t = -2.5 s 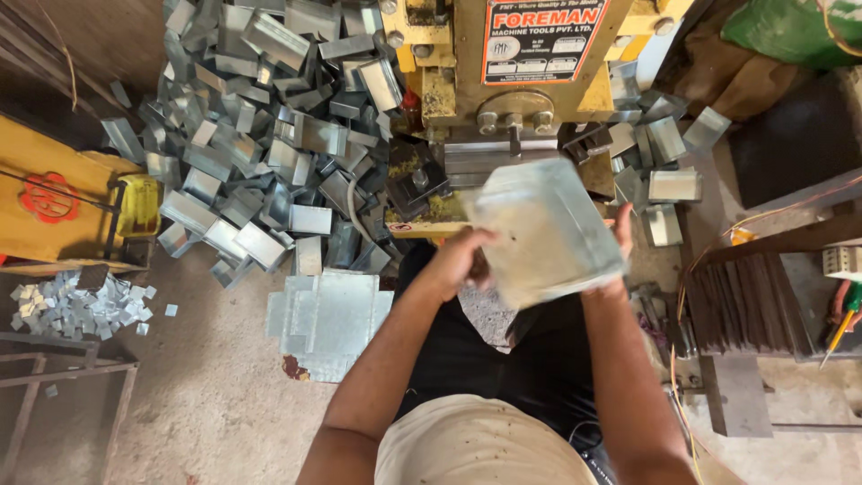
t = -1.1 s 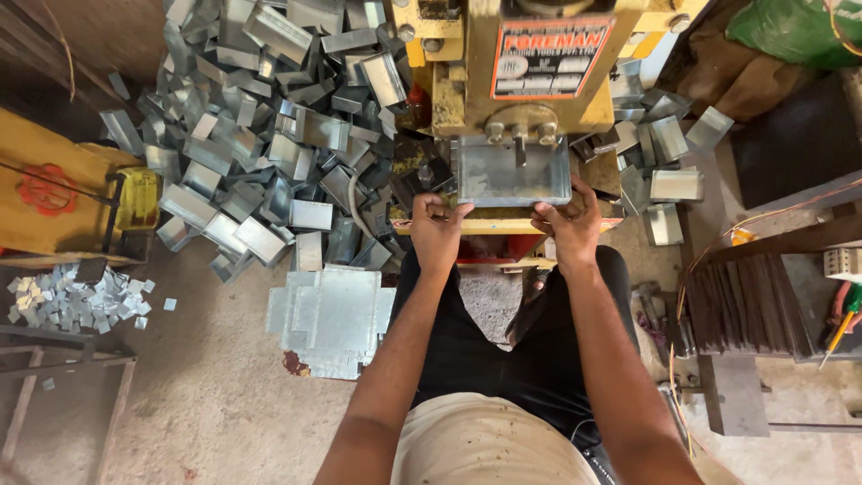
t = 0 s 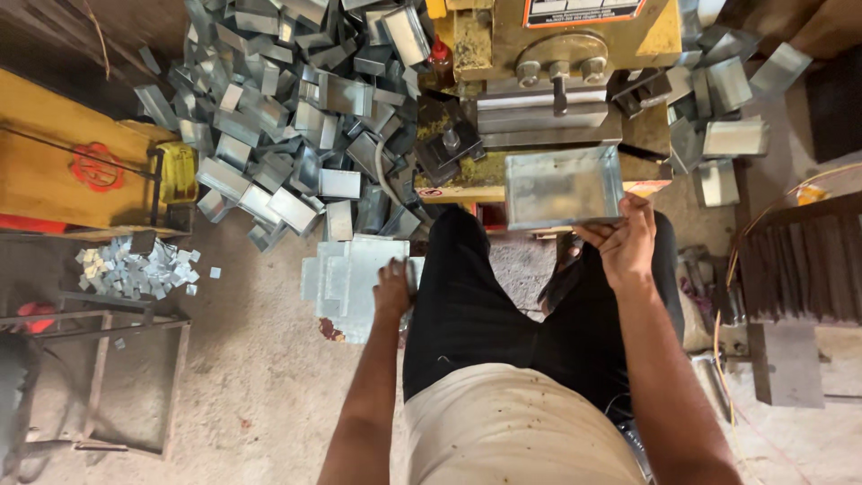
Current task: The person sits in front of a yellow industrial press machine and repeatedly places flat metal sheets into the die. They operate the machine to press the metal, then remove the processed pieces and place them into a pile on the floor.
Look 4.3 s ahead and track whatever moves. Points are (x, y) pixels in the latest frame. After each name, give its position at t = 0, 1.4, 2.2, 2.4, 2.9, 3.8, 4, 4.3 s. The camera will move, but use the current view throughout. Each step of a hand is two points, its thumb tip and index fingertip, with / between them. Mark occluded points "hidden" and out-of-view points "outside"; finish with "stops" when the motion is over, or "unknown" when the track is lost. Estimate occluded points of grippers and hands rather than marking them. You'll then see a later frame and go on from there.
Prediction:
galvanized metal sheet: (361, 286) (361, 286) (337, 281) (426, 245) (554, 167) (562, 152) (553, 154) (588, 175)
left hand: (410, 291)/(406, 257) (378, 286)/(352, 282) (312, 286)/(297, 284) (379, 248)/(363, 236) (501, 189)/(497, 176) (453, 173)/(495, 178) (457, 175)/(501, 174) (496, 213)/(539, 197)
right hand: (627, 202)/(624, 196) (611, 211)/(595, 198) (637, 281)/(621, 275) (609, 268)/(593, 257) (602, 201)/(596, 186) (662, 156)/(625, 146) (635, 143)/(611, 142) (550, 260)/(529, 255)

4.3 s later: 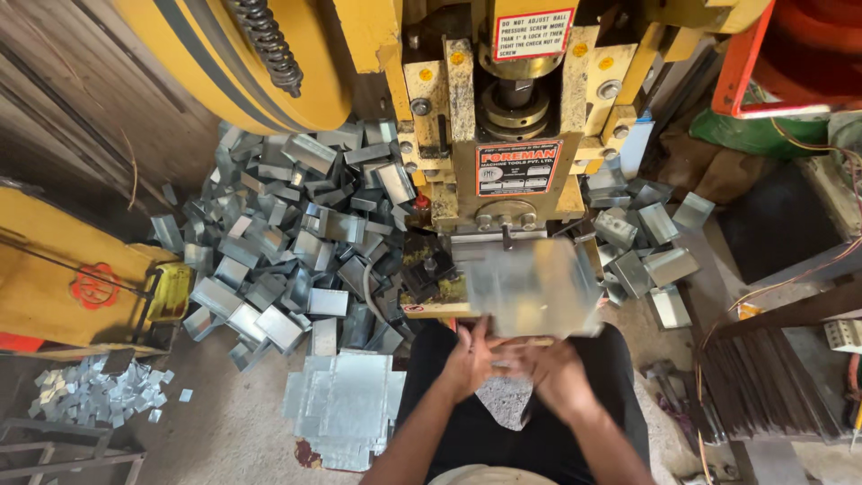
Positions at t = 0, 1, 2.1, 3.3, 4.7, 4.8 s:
galvanized metal sheet: (529, 288) (506, 275) (501, 272) (498, 276) (506, 269) (517, 291)
left hand: (462, 322)/(500, 307) (460, 307)/(467, 300) (441, 299)/(460, 297) (469, 313)/(466, 300) (502, 291)/(505, 312) (497, 305)/(501, 326)
right hand: (511, 363)/(493, 359) (575, 313)/(551, 314) (576, 300)/(549, 301) (512, 318)/(495, 330) (569, 292)/(543, 294) (577, 290)/(544, 288)

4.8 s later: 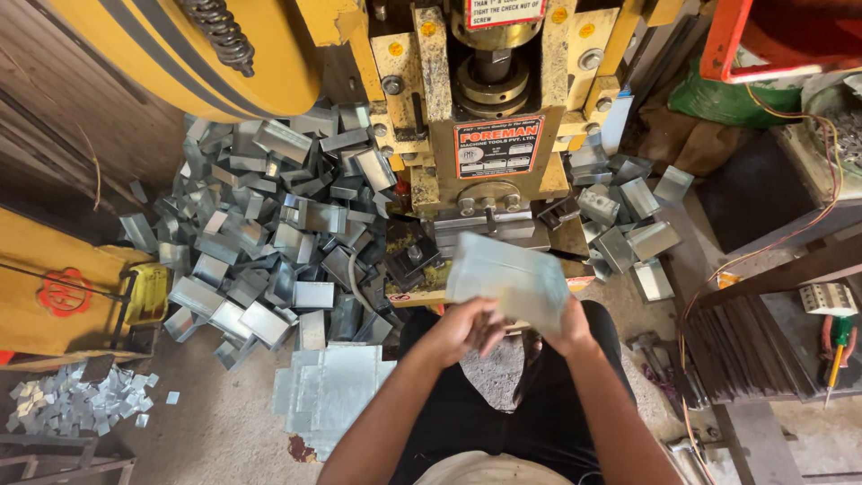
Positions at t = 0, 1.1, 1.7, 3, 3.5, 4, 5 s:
galvanized metal sheet: (508, 282) (493, 251) (493, 245) (636, 302) (651, 170) hidden hidden
galvanized metal sheet: (333, 396) (333, 396) (333, 396) (333, 396) (333, 396) (333, 396) (315, 402)
left hand: (488, 298)/(493, 318) (458, 288)/(449, 262) (457, 277)/(434, 264) (388, 381)/(398, 352) (398, 369)/(402, 343) (391, 403)/(395, 375) (307, 405)/(313, 420)
right hand: (567, 277)/(535, 277) (517, 280)/(539, 244) (515, 272)/(541, 240) (671, 347)/(655, 334) (648, 271)/(627, 261) (570, 299)/(549, 293) (483, 326)/(471, 328)

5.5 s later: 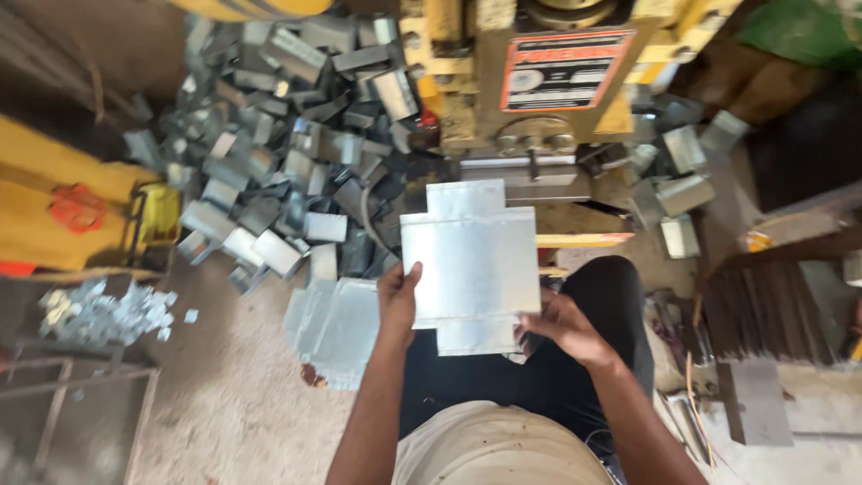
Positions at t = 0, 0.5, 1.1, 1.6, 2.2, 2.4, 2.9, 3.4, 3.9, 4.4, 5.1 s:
galvanized metal sheet: (470, 267) (517, 224) (517, 226) (516, 201) (521, 224) (516, 211) (509, 212) (511, 205) (543, 210) (509, 209) (510, 189)
left hand: (418, 265)/(425, 265) (473, 257)/(474, 251) (458, 245)/(466, 246) (440, 227)/(474, 218) (485, 262)/(490, 242) (471, 240)/(471, 242) (456, 245)/(466, 241) (431, 235)/(464, 239) (489, 252)/(505, 244) (463, 245)/(465, 236) (485, 265)/(493, 269)
right hand: (522, 317)/(515, 296) (566, 257)/(578, 228) (589, 243)/(576, 231) (585, 202)/(574, 196) (610, 243)/(600, 236) (584, 241)/(560, 238) (598, 226)/(562, 226) (609, 213)/(563, 219) (589, 234)/(582, 221) (523, 250)/(510, 268) (525, 245)/(514, 243)

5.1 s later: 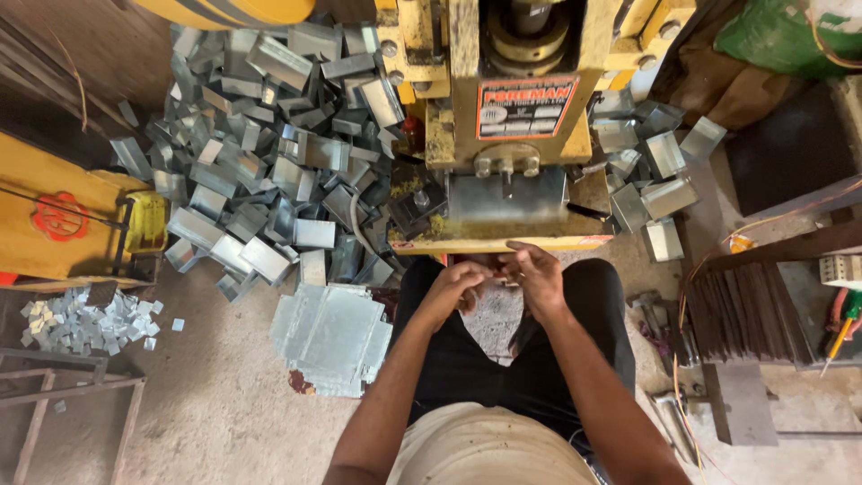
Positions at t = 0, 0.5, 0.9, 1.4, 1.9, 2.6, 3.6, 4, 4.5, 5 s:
galvanized metal sheet: (506, 198) (524, 230) (526, 246) (503, 198) (508, 201) (533, 264) (676, 119) stops
galvanized metal sheet: (330, 337) (330, 337) (330, 337) (330, 337) (330, 337) (330, 337) (316, 324) (400, 272) (515, 222) (513, 221)
left hand: (481, 273)/(489, 277) (514, 255)/(513, 284) (431, 249)/(482, 243) (462, 231)/(451, 205) (471, 233)/(441, 208) (453, 334)/(447, 302) (348, 324)/(340, 306) (372, 335)/(373, 312) (501, 313)/(514, 290) (455, 255)/(464, 245)
right hand: (521, 254)/(510, 252) (589, 244)/(547, 241) (599, 255)/(586, 223) (533, 230)/(555, 200) (534, 233)/(569, 202) (607, 274)/(592, 265) (582, 269)/(562, 265) (533, 287)/(495, 297) (564, 257)/(553, 239) (569, 247)/(570, 225)

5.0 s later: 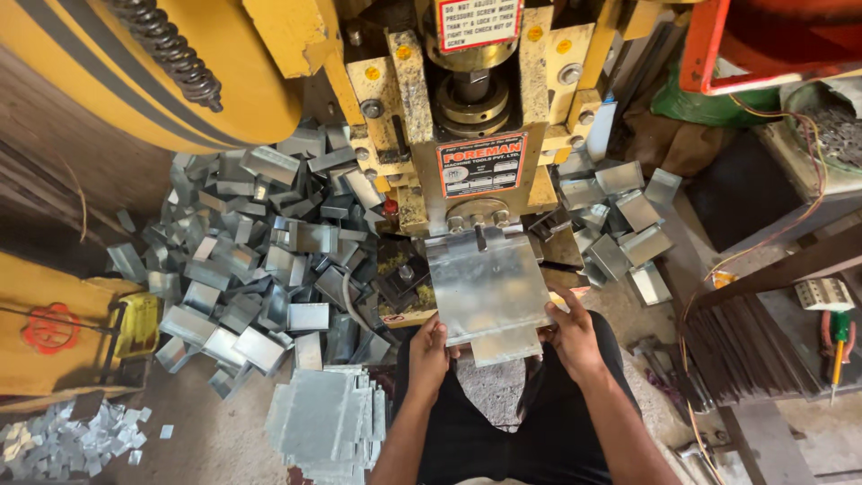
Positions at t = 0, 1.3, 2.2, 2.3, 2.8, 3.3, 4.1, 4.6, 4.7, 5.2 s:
galvanized metal sheet: (488, 290) (497, 280) (494, 291) (491, 288) (482, 287) (485, 278) (477, 281) (479, 278) (479, 273) (468, 273)
left hand: (444, 325)/(452, 314) (419, 319)/(457, 304) (453, 325)/(450, 313) (448, 322)/(447, 311) (429, 307)/(443, 309) (415, 310)/(455, 305) (454, 313)/(453, 301) (488, 353)/(487, 356) (491, 339)/(484, 341) (477, 290)/(468, 311)
right hand: (549, 305)/(548, 284) (554, 281)/(545, 277) (568, 305)/(541, 301) (570, 298)/(538, 295) (570, 282)/(530, 290) (543, 267)/(533, 267) (498, 315)/(486, 320) (495, 314)/(488, 318) (501, 317)/(496, 314) (560, 301)/(530, 307)

